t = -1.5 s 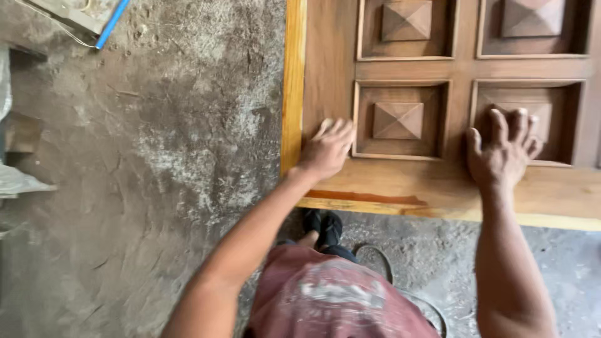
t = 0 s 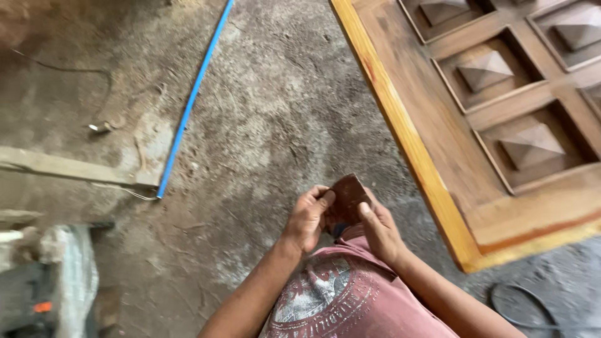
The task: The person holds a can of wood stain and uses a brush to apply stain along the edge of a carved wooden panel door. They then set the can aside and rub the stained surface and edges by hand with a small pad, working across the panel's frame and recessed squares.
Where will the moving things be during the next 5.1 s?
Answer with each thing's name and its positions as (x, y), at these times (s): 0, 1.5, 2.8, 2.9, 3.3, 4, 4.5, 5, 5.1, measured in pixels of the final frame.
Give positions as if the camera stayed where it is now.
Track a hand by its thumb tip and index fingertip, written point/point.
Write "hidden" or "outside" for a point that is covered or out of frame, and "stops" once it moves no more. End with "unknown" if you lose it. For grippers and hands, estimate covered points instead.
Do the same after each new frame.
folded reddish-brown sandpaper pad: (347, 198) (432, 129) (386, 37) (389, 50) (397, 40) (393, 42) (402, 50) (402, 45) (393, 34)
left hand: (327, 196)/(330, 197) outside (402, 3)/outside stops
right hand: (361, 206)/(347, 188) (427, 127)/(428, 122) (378, 59)/(383, 41) (380, 67)/(387, 50) (387, 60)/(390, 42) (389, 66)/(388, 44) (392, 60)/(393, 41) (393, 55)/(394, 35) (391, 57)/(391, 36)

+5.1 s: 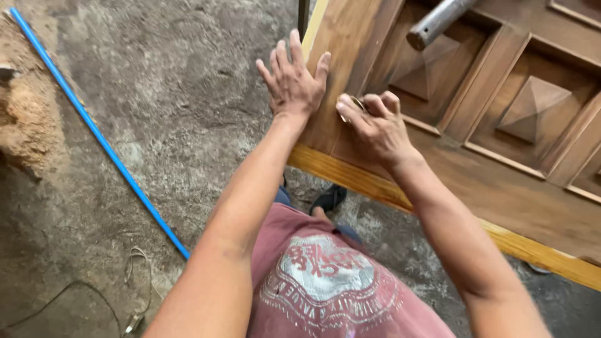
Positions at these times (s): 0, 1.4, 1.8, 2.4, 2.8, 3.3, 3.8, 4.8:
folded reddish-brown sandpaper pad: (353, 106) (371, 154) (349, 150) (448, 186) (529, 216) (400, 139) (421, 148) (522, 187)
right hand: (373, 132)/(358, 116) (377, 164)/(357, 143) (362, 164)/(343, 142) (373, 168)/(370, 155) (475, 186)/(472, 175) (416, 152)/(414, 143) (445, 162)/(436, 149) (499, 182)/(493, 172)

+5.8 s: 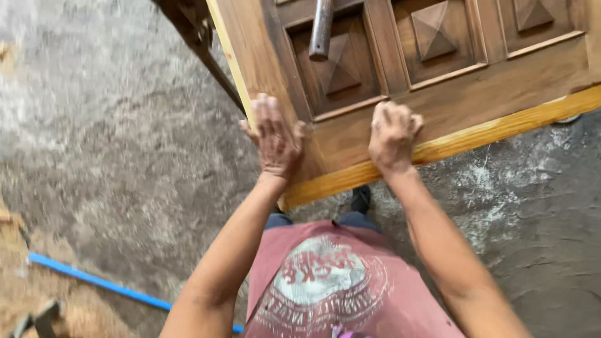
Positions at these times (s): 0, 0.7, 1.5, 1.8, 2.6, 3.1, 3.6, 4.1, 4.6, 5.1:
folded reddish-brown sandpaper pad: (385, 109) (413, 107) (411, 109) (387, 118) (346, 131) (442, 108) (374, 124) (431, 106) (416, 106) (415, 102)
left hand: (295, 102)/(262, 77) (314, 98)/(291, 61) (319, 100)/(294, 61) (319, 100)/(294, 61) (316, 97)/(289, 57) stops
right hand: (391, 112)/(392, 99) (412, 110)/(406, 105) (417, 113)/(403, 107) (392, 121)/(387, 116) (360, 134)/(358, 135) (389, 118)/(384, 126) (389, 113)/(384, 120) (427, 94)/(431, 95) (410, 93)/(417, 96) (408, 89)/(417, 91)

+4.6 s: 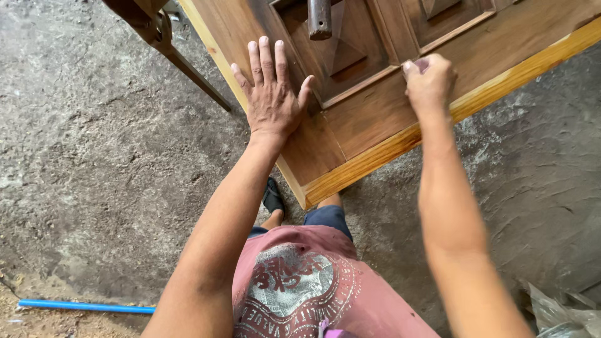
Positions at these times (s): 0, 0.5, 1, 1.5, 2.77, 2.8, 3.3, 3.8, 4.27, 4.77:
folded reddish-brown sandpaper pad: (419, 66) (418, 62) (421, 64) (431, 59) (401, 10) (400, 9) outside outside (410, 34) hidden
left hand: (313, 76)/(277, 36) (314, 77)/(278, 35) (316, 76)/(279, 34) (317, 75)/(279, 33) (308, 77)/(271, 39) (307, 77)/(271, 39) (299, 78)/(261, 38) (299, 76)/(260, 38) (293, 77)/(256, 40) (295, 74)/(258, 34)
right hand: (410, 53)/(419, 55) (409, 48)/(418, 50) (414, 50)/(423, 51) (412, 50)/(423, 51) (387, 0)/(399, 7) (387, 1)/(398, 8) outside outside (412, 34)/(410, 25) unknown

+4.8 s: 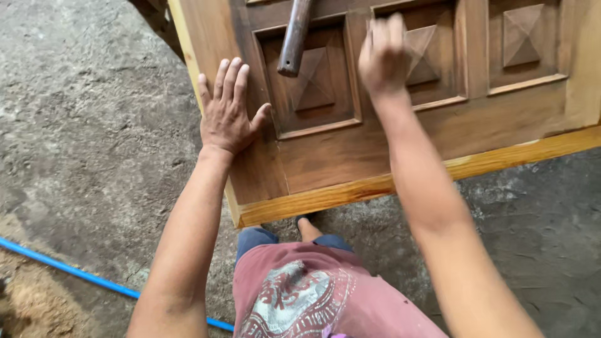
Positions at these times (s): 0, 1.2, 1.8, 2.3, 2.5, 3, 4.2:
folded reddish-brown sandpaper pad: hidden (384, 146) (351, 172) (324, 194) (323, 164) (405, 144) (388, 127)
left hand: (271, 101)/(244, 56) (271, 99)/(243, 56) (272, 102)/(245, 58) (307, 177)/(322, 155) (311, 163)/(319, 140) (397, 163)/(418, 143) (363, 167)/(379, 146)

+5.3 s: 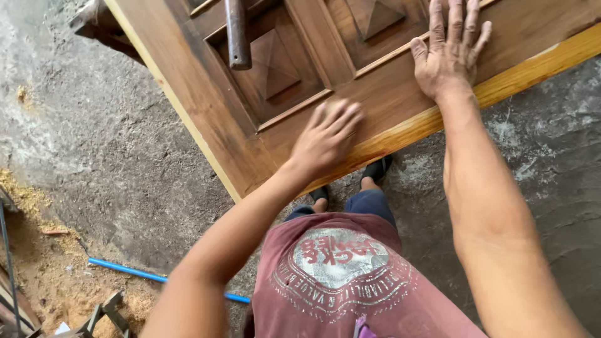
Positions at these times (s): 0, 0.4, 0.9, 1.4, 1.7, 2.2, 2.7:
folded reddish-brown sandpaper pad: (336, 110) (327, 115) (359, 94) (389, 69) (425, 68) (504, 64) (509, 58)
left hand: (342, 139)/(353, 114) (339, 145)/(349, 122) (355, 132)/(368, 107) (385, 110)/(398, 84) (296, 148)/(301, 129) (375, 82)/(369, 66) (389, 61)/(371, 14)
right hand: (411, 33)/outside (411, 32)/outside (404, 31)/outside (409, 28)/outside (439, 85)/(455, 51) (495, 71)/(483, 74) (510, 43)/(496, 45)

